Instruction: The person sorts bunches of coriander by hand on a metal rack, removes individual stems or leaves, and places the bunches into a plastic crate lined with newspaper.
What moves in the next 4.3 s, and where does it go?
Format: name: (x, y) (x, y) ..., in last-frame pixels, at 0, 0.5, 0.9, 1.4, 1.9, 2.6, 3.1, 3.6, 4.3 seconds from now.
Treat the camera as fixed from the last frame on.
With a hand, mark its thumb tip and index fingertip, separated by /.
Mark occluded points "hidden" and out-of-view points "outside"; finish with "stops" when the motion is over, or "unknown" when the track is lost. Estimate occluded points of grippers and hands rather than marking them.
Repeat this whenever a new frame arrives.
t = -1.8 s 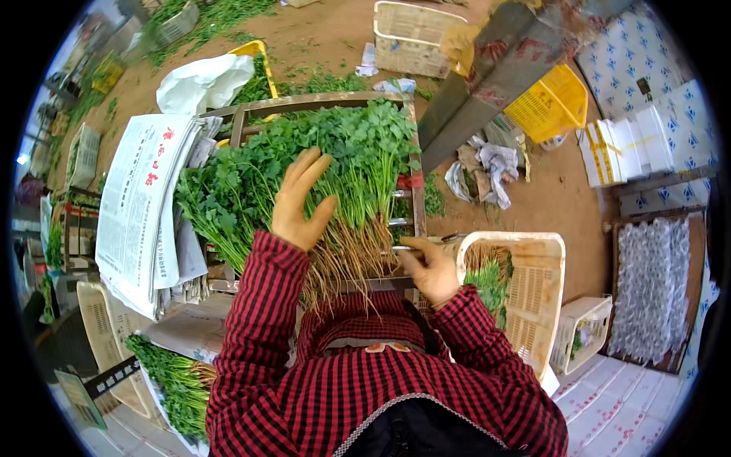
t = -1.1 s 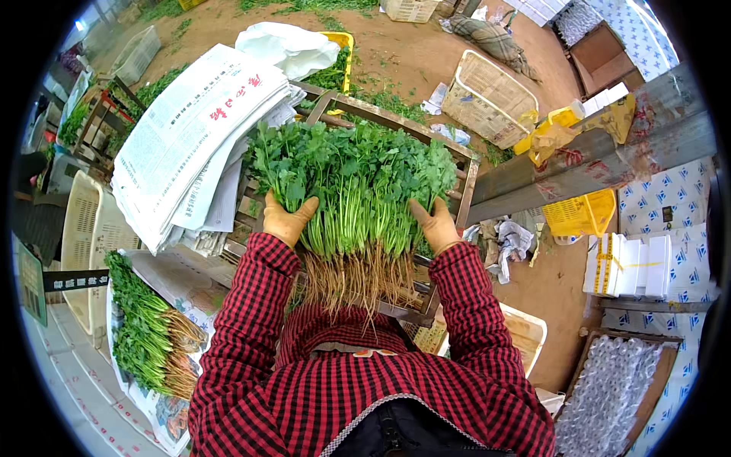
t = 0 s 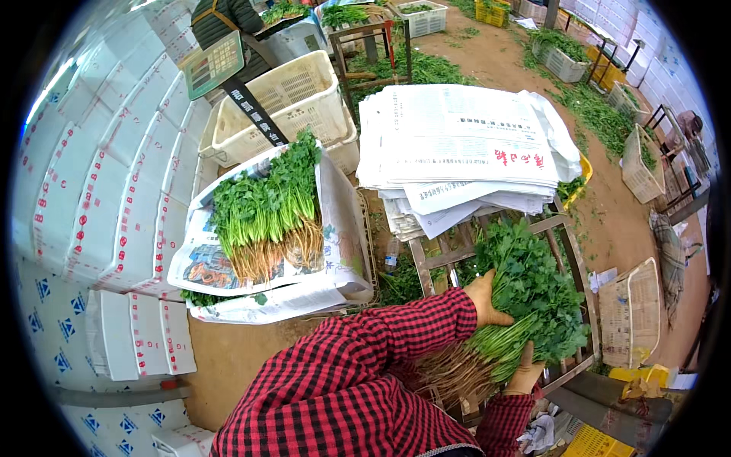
large coriander bunch: (512, 318) (508, 319) (369, 285) (224, 243) (235, 240) (227, 232) (235, 230) (237, 229) (246, 234)
left hand: (508, 324)/(489, 270) (507, 321)/(490, 276) (331, 300)/(332, 248) (205, 253)/(214, 248) (221, 246)/(206, 244) (212, 229)/(214, 207) (246, 244)/(248, 218) (247, 242)/(253, 217) (256, 237)/(262, 214)
right hand: (530, 344)/(542, 343) (536, 343)/(536, 336) (392, 347)/(427, 319) (200, 231)/(236, 217) (227, 231)/(262, 208) (240, 231)/(275, 209) (252, 181)/(274, 174) (262, 182)/(284, 168) (295, 201)/(315, 184)

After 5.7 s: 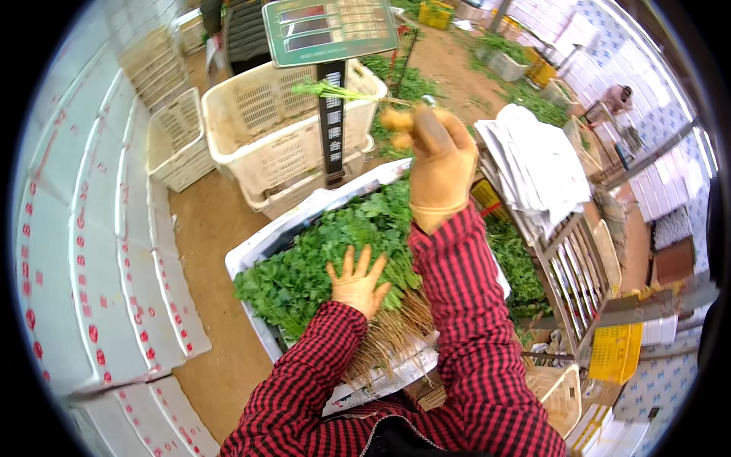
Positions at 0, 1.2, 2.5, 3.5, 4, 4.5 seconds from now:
newspaper sheet with colour photos: (543, 160) (560, 169) (472, 403) (406, 426) (385, 388) (393, 387)
left hand: (387, 285)/(381, 256) (373, 281)/(369, 259) (408, 445)/(412, 443) (388, 443)/(386, 433) (345, 326)/(350, 293) (342, 329)/(348, 294)
right hand: (418, 112)/(403, 116) (585, 201)/(583, 202) (491, 406)/(486, 391) (414, 363)/(410, 353) (368, 319)/(376, 315) (454, 354)/(449, 350)

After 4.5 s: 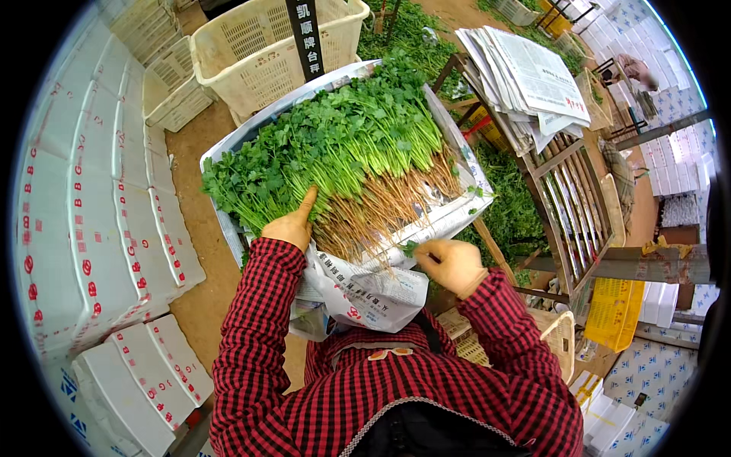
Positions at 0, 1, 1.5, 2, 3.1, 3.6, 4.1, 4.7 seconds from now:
newspaper sheet with colour photos: (360, 295) (357, 323) (333, 323) (343, 320) (343, 310) (341, 311) (337, 322) (308, 336)
left hand: (308, 224)/(315, 186) (314, 285)/(306, 261) (304, 279)/(296, 268) (305, 280)/(299, 265) (301, 259)/(291, 234) (300, 259)/(290, 233) (272, 299)/(263, 277) (236, 305)/(232, 284)
right hand: (424, 258)/(421, 254) (403, 260)/(405, 253) (306, 258)/(310, 243) (303, 227)/(300, 213) (287, 208)/(296, 205) (317, 245)/(326, 248) (477, 236)/(479, 225) (375, 320)/(364, 297)

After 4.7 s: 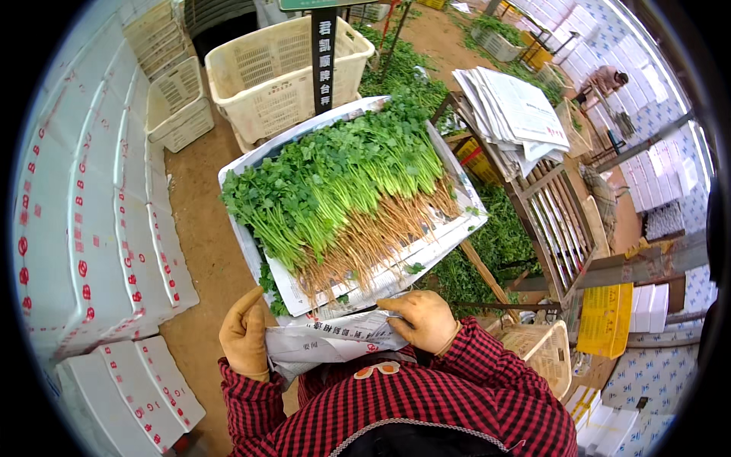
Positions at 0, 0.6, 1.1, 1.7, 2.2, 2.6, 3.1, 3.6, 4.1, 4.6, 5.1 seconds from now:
newspaper sheet with colour photos: (333, 340) (433, 314) (331, 241) (390, 173) (379, 169) (386, 109) (351, 161) (272, 187) (284, 193) (341, 196) (359, 206)
left hand: (262, 310)/(257, 290) (339, 379)/(346, 368) (269, 266)/(293, 258) (360, 229)/(367, 226) (354, 230)/(363, 223) (280, 193)/(278, 202) (331, 239)/(333, 240) (269, 313)/(279, 297) (279, 273)/(276, 256) (295, 290)/(277, 267) (282, 175)/(268, 139)
right hand: (394, 324)/(383, 303) (519, 273)/(524, 256) (423, 284)/(432, 270) (474, 299)/(482, 286) (450, 151)/(480, 126) (536, 45)/(539, 44) (452, 260)/(431, 216) (469, 172)/(467, 145) (387, 150)/(408, 134) (438, 232)/(443, 208) (475, 129)/(471, 101)

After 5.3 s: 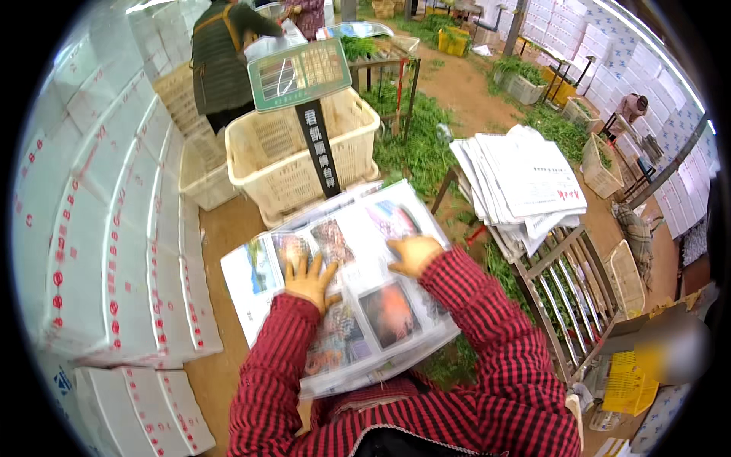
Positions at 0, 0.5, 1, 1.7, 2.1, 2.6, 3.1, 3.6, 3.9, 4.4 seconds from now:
newspaper sheet with colour photos: (348, 291) (347, 294) (328, 305) (342, 247) (373, 315) stops
left hand: (332, 294)/(328, 260) (340, 263)/(325, 239) (330, 267)/(318, 245) (366, 281)/(370, 255) (404, 289)/(415, 261) (571, 357)/(580, 348) stops
right hand: (391, 254)/(385, 227) (366, 254)/(365, 224) (364, 257)/(370, 226) (404, 300)/(417, 276) outside/(501, 453) (512, 441)/(503, 444) outside (469, 449)/outside (466, 446)/(476, 451) (467, 437)/(468, 447)

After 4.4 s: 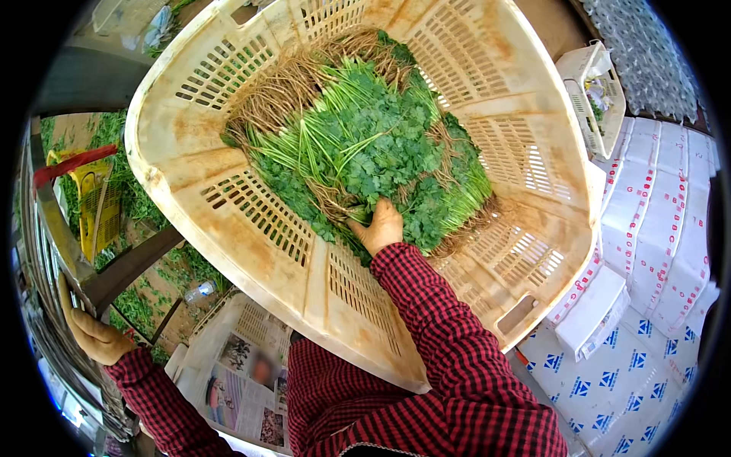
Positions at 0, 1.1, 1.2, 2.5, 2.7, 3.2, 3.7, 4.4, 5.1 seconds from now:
small coriander bunch: (356, 223) (368, 220) (367, 218) (392, 236) (415, 249) (541, 335) outside outside outside
left hand: (71, 312)/(58, 278) (73, 315)/(60, 280) (73, 314)/(60, 279) (317, 203)/(351, 183) (307, 195)/(346, 182) (451, 312)/(477, 204) outside/(355, 416) (215, 446)/(219, 419) outside/(245, 446)
right hand: (352, 222)/(378, 200) (330, 204)/(353, 208) (332, 205)/(354, 207) (406, 228)/(404, 225) (465, 238)/(449, 233) (608, 321)/(566, 322) (314, 419)/(297, 417) outside/(157, 441) (116, 407)/(79, 387)

